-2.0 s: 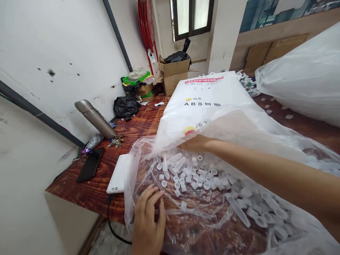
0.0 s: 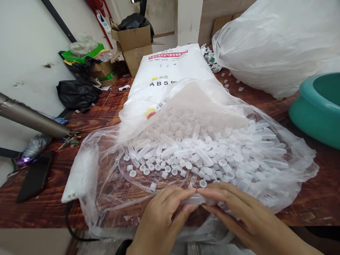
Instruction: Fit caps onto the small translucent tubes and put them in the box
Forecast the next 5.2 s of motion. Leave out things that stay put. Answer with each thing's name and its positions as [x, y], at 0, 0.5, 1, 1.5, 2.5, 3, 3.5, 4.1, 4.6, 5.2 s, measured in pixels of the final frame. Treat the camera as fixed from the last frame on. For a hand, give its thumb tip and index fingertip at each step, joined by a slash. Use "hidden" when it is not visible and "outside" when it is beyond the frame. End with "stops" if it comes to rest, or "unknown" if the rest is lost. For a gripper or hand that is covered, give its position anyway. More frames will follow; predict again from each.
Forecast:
bunch of capped translucent tubes: [192, 200] [201, 209] [200, 217] [188, 189] [186, 199] [188, 208] [185, 214] [168, 194] [156, 180] [166, 199]
small translucent tube: hidden hidden hidden hidden [201, 197] [203, 205] [199, 209] hidden hidden hidden
small translucent tube: hidden hidden hidden hidden hidden hidden hidden hidden [172, 175] [187, 189]
left hand: [193, 205]/[196, 192] [199, 215]/[201, 204] [201, 222]/[199, 213] [182, 191]/[186, 189] [183, 198]/[190, 193] [193, 209]/[194, 204] [191, 213]/[189, 213] [168, 157]/[170, 152] [174, 173]/[171, 168] [185, 183]/[176, 183]
right hand: [212, 205]/[195, 191] [211, 217]/[198, 195] [209, 218]/[193, 205] [207, 199]/[195, 186] [211, 201]/[193, 194] [206, 209]/[192, 187] [201, 215]/[189, 199] [197, 187]/[184, 182] [203, 184]/[191, 177] [207, 191]/[201, 188]

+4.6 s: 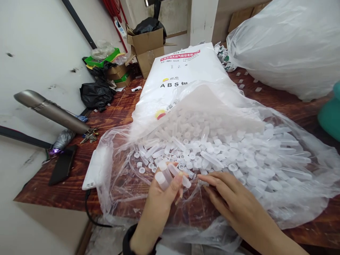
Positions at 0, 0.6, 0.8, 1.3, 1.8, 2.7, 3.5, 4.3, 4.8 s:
bunch of capped translucent tubes: [163, 178] [172, 196] [170, 203] [185, 224] outside [206, 238] [137, 172] [152, 163] [158, 212]
small translucent tube: [179, 175] [193, 189] [191, 192] [211, 210] [261, 235] [225, 218] hidden hidden hidden
small translucent tube: hidden hidden hidden hidden hidden hidden hidden [162, 156] [175, 198]
small white cap: hidden [214, 189] [210, 193] [232, 213] [274, 232] [244, 222] hidden hidden hidden
left hand: [181, 173]/[178, 168] [191, 183]/[182, 183] [188, 188]/[180, 186] [212, 209]/[194, 202] [287, 242]/[248, 226] [233, 223]/[213, 210] [147, 165]/[148, 165] [155, 162]/[157, 157] [172, 205]/[173, 194]
right hand: [210, 187]/[197, 178] [214, 193]/[207, 190] [211, 196]/[204, 192] [228, 217]/[227, 209] [278, 220]/[243, 208] [243, 246]/[226, 213] [188, 183]/[179, 171] [200, 188]/[190, 182] [190, 198]/[182, 198]

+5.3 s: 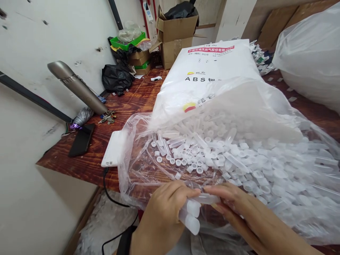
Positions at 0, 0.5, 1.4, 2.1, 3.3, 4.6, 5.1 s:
bunch of capped translucent tubes: [191, 215] [195, 221] [173, 164] [176, 142] [173, 190] [70, 244] hidden
left hand: [189, 200]/[199, 193] [192, 200]/[201, 198] [175, 164]/[178, 158] [186, 145]/[182, 146] [195, 180]/[187, 178] [85, 222]/[70, 233] [156, 146]/[154, 138]
right hand: [216, 205]/[202, 188] [215, 205]/[198, 189] [205, 178]/[198, 164] [214, 178]/[208, 169] [211, 190]/[199, 174] [206, 176]/[196, 168] [205, 181]/[194, 172]

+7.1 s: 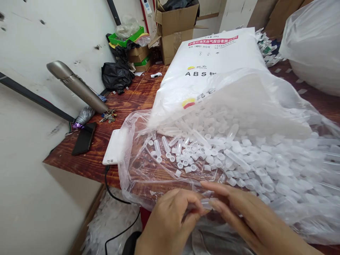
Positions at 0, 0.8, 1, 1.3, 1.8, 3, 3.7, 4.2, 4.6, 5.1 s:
bunch of capped translucent tubes: [202, 205] [201, 202] [200, 198] [163, 147] [171, 143] [191, 200] [159, 144] [181, 183] [184, 204] [188, 205]
small translucent tube: [166, 145] [166, 145] [166, 145] hidden hidden [202, 194] hidden hidden hidden hidden
small translucent tube: [157, 148] [157, 148] [157, 148] [157, 148] [157, 148] [157, 148] [174, 160] [193, 173] [198, 189] [203, 194]
small white cap: hidden hidden hidden hidden hidden hidden hidden [205, 174] [208, 190] [211, 193]
left hand: [197, 209]/[198, 210] [202, 204]/[203, 195] [197, 199]/[201, 184] [165, 152]/[165, 148] [169, 148]/[169, 145] [196, 199]/[195, 195] [161, 146]/[154, 145] [186, 180]/[191, 171] [189, 193]/[196, 183] [194, 197]/[198, 189]
right hand: [216, 204]/[202, 187] [211, 199]/[196, 184] [208, 209]/[192, 197] [207, 178]/[198, 165] [216, 174]/[203, 167] [209, 198]/[197, 185] [196, 174]/[187, 171] [206, 178]/[194, 165] [209, 190]/[195, 181] [209, 195]/[195, 178]

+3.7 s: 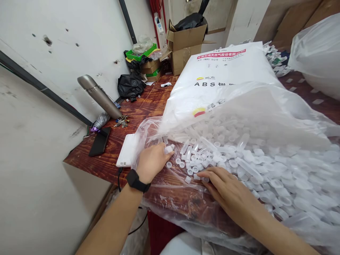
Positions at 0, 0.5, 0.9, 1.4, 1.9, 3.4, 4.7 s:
bunch of capped translucent tubes: [169, 149] [192, 187] [196, 208] [200, 210] [203, 215] [185, 186] [190, 198]
small translucent tube: [187, 164] [206, 177] [213, 191] [217, 197] [218, 201] hidden hidden
small translucent tube: hidden hidden hidden hidden hidden [209, 182] [212, 195]
small white cap: hidden [216, 180] [220, 195] [224, 200] hidden hidden hidden
small white cap: hidden hidden hidden hidden hidden [228, 187] [229, 204]
left hand: [171, 151]/[164, 150] [197, 186]/[202, 176] [201, 198]/[208, 188] [206, 202]/[210, 194] [207, 203]/[211, 200] [210, 179]/[199, 175] [221, 193]/[204, 187]
right hand: [207, 180]/[197, 177] [218, 184]/[205, 171] [222, 196]/[208, 186] [222, 201]/[207, 183] [222, 204]/[207, 194] [228, 192]/[232, 188] [230, 208]/[219, 185]

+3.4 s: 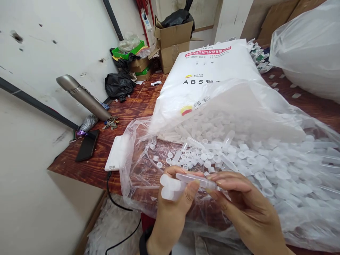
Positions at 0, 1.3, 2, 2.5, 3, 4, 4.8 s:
bunch of capped translucent tubes: [171, 188] [175, 200] [178, 198] [152, 171] [179, 151] [166, 183] [174, 197]
small translucent tube: [194, 181] [198, 194] [205, 203] [169, 171] hidden hidden hidden
small translucent tube: hidden hidden hidden hidden hidden [187, 179] [198, 193]
small white cap: [212, 186] [214, 201] [218, 215] hidden hidden hidden hidden
small white cap: hidden hidden hidden hidden hidden [210, 188] [215, 197]
left hand: [195, 179]/[185, 175] [204, 193]/[190, 187] [203, 196]/[194, 189] [176, 166]/[171, 164] [180, 156]/[178, 155] [187, 175]/[176, 167] [200, 190]/[183, 184]
right hand: [213, 190]/[215, 186] [215, 206]/[205, 183] [217, 218]/[208, 189] [211, 186]/[201, 177] [208, 178]/[197, 173] [209, 190]/[203, 182] [210, 199]/[198, 178]

